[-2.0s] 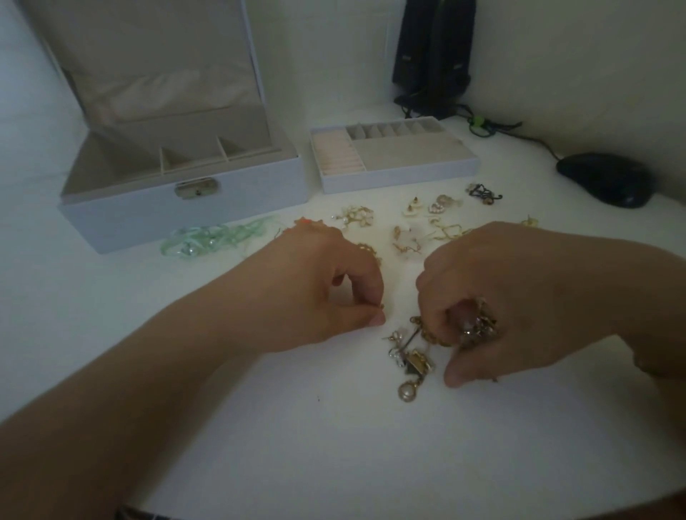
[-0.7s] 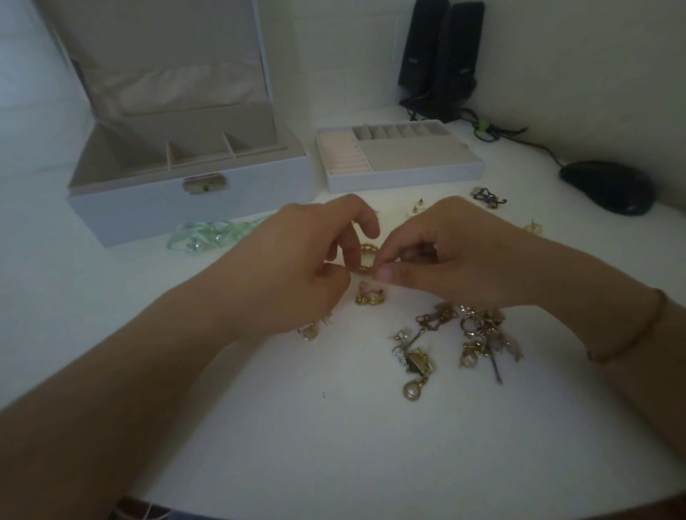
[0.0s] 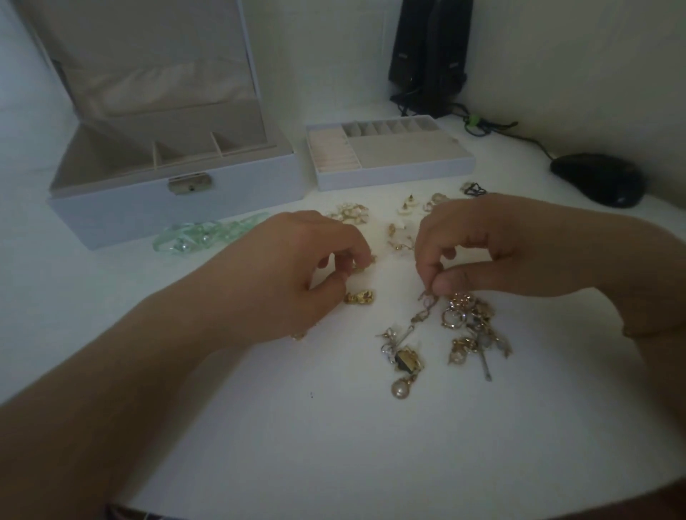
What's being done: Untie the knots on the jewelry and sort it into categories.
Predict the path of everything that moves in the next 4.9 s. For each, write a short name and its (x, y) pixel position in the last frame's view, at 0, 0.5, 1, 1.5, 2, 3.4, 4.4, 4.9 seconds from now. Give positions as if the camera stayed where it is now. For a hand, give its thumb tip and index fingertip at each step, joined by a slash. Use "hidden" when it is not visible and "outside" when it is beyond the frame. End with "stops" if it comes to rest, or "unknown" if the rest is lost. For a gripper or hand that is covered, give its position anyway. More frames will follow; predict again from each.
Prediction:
bronze chain-link earrings: (426, 305) (420, 268) (417, 282) stops
round gold rhinestone earrings: hidden hidden hidden hidden (485, 324) (487, 304) (467, 277) (473, 289)
left hand: (340, 272)/(369, 263) (346, 269)/(372, 262) (352, 299)/(371, 270) (352, 296)/(368, 271) (369, 288)/(376, 268) (402, 345)/(403, 339) (386, 338)/(405, 338) (360, 331)/(404, 310)
right hand: (419, 290)/(420, 288) (419, 257)/(415, 257) (449, 289)/(438, 286) (490, 302)/(457, 295) (470, 308)/(469, 299) (493, 313)/(472, 302) (480, 276)/(473, 280) (535, 296)/(500, 278)

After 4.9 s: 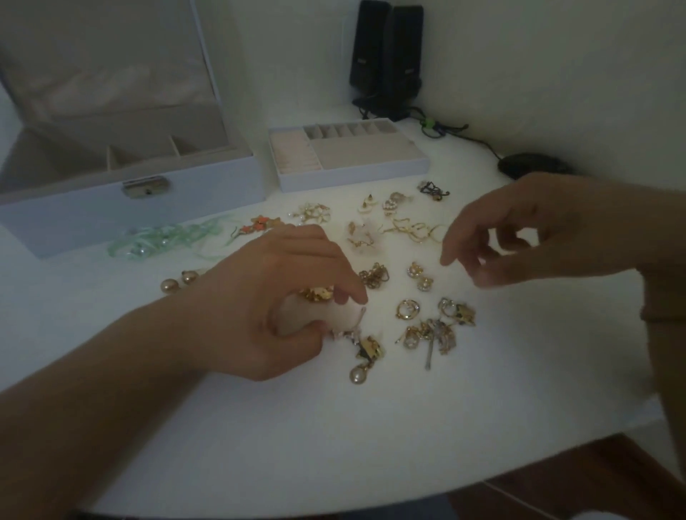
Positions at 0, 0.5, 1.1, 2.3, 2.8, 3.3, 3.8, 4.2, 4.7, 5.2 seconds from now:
black and gold square earring: (370, 348) (371, 344) (418, 259) hidden hidden hidden (465, 269) hidden hidden hidden
black and gold square earring: (464, 314) (471, 309) (458, 257) hidden hidden hidden (466, 253) (466, 253) (466, 253) hidden
round crystal ring earring: (407, 310) (407, 310) (407, 310) (406, 308) (415, 259) (453, 235) hidden hidden hidden hidden
round crystal ring earring: (447, 307) (447, 307) (447, 307) (449, 304) (426, 257) (457, 234) hidden hidden hidden hidden
long dangling hook earrings: (445, 337) (445, 337) (445, 337) (445, 337) (445, 337) (445, 337) (445, 337) (445, 337) (445, 337) (433, 302)
left hand: (320, 324)/(359, 302) (365, 353)/(384, 338) (429, 266)/(429, 257) (415, 314)/(417, 302) (416, 263)/(413, 240) (419, 263)/(416, 226) (387, 235)/(412, 226) (426, 346)/(421, 328) (417, 345)/(416, 332) (401, 270)/(401, 288)
right hand: (472, 282)/(443, 267) (471, 321)/(451, 307) (443, 268)/(437, 259) (449, 301)/(433, 291) (430, 251)/(417, 236) (448, 239)/(448, 230) (495, 246)/(491, 245) (470, 295)/(464, 290) (454, 310)/(455, 318) (452, 261)/(447, 274)

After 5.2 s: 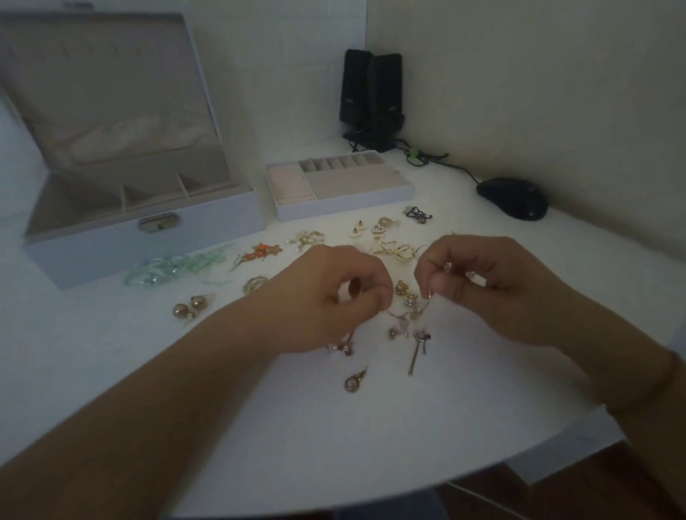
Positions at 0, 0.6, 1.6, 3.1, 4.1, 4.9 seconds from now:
long dangling hook earrings: (413, 314) (389, 287) (264, 381) (185, 409) stops
yellow gem earring: hidden hidden hidden (294, 308) (300, 307) (260, 307)
pink gem earring: hidden hidden hidden (316, 311) (365, 264) (364, 233)
left hand: (386, 288)/(387, 303) (374, 243)/(381, 257) (153, 132)/(163, 126) (188, 396)/(197, 376) (303, 303)/(323, 289) (250, 307)/(257, 305)
right hand: (429, 278)/(425, 290) (393, 263)/(390, 268) (252, 327)/(239, 322) (314, 317)/(313, 311) (367, 265)/(360, 265) (359, 230)/(356, 231)

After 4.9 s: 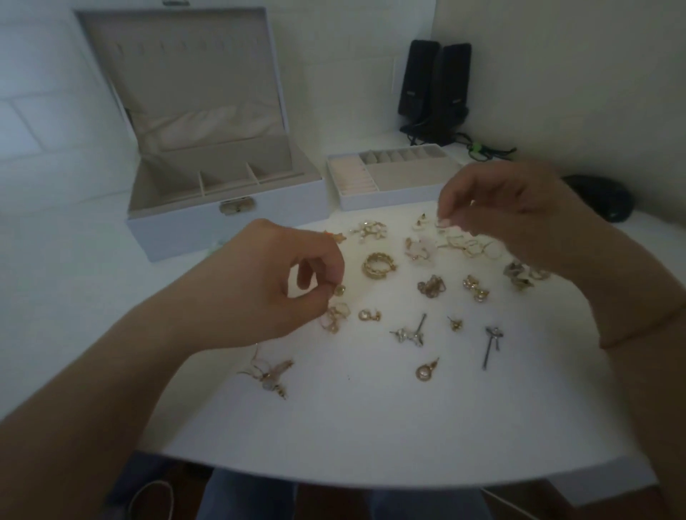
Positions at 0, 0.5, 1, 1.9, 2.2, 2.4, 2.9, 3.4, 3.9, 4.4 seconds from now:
pearl drop earring: (424, 372) (424, 372) (424, 371) (384, 299) (395, 307) stops
yellow gem earring: (338, 289) (338, 379) (341, 367) stops
pink gem earring: (443, 223) (359, 366) stops
silver crystal cluster earrings: (402, 335) (402, 335) (402, 335) (402, 335) (402, 335) (402, 335) (400, 332) (400, 277) (404, 269) (385, 267)
left hand: (327, 289)/(337, 287) (339, 364)/(339, 363) (354, 298)/(369, 286) (378, 308)/(377, 304) (373, 289)/(381, 280) (398, 324)/(409, 305) (403, 334)/(424, 318) (398, 283)/(410, 273) (397, 280)/(395, 253) (383, 273)/(399, 258)
right hand: (439, 220)/(439, 221) (356, 379)/(344, 361) (423, 386)/(398, 367) (382, 303)/(379, 298) (419, 298)/(401, 296) (443, 313)/(421, 300) (444, 332)/(433, 324) (429, 262)/(420, 251) (413, 263)/(396, 243) (393, 253)/(392, 239)

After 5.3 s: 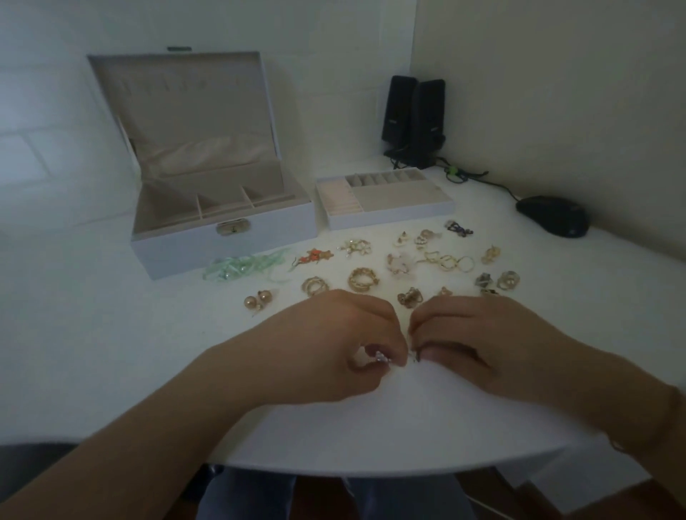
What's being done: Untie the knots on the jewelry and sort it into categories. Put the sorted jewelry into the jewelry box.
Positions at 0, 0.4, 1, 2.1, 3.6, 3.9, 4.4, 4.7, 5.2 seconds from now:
white jewelry box: (217, 202) (217, 202) (217, 202) (205, 183) (182, 195) stops
green ribbon earrings: (240, 267) (240, 267) (240, 267) (240, 267) (68, 169) (58, 119) (87, 202) (65, 214) (65, 214)
silver crystal cluster earrings: (381, 357) (409, 354) (403, 366) stops
silver bar earring: (416, 353) (457, 344) hidden (469, 349) stops
left hand: (386, 366)/(404, 361) (406, 361)/(424, 361) (358, 315)/(370, 300) (164, 242)/(192, 213) (99, 186)/(111, 180) (83, 180)/(110, 177) (81, 181)/(113, 179) (77, 177)/(110, 177) (132, 198)/(144, 193)
right hand: (424, 350)/(411, 350) (468, 341)/(459, 342) (436, 334)/(427, 329) (305, 203)/(304, 209) (142, 174)/(127, 168) (150, 129)/(134, 119) (160, 226)/(144, 218) (181, 204)/(139, 205) (292, 216)/(281, 216)

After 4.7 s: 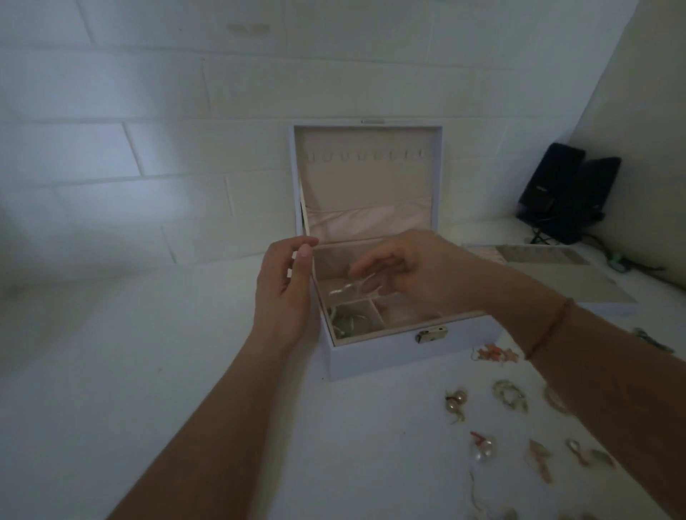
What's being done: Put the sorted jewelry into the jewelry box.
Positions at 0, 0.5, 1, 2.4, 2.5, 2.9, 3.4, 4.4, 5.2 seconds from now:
orange starfish earrings: (495, 353) (495, 353) (495, 353) (506, 348) (505, 348) (496, 359) (501, 363) (466, 303) (398, 320)
left hand: (300, 244)/(314, 240) (352, 275)/(350, 263) (393, 334)/(380, 328) (374, 291)/(369, 305) (371, 291)/(368, 306) (371, 291)/(369, 307) (372, 289)/(368, 304) (345, 284)/(367, 277) (340, 270)/(367, 270)
right hand: (384, 281)/(351, 279) (507, 318)/(506, 322) (532, 351)/(518, 333) (507, 309)/(496, 315) (502, 309)/(487, 307) (512, 355)/(495, 346) (516, 358)/(502, 354) (471, 278)/(478, 276) (448, 275)/(439, 279)

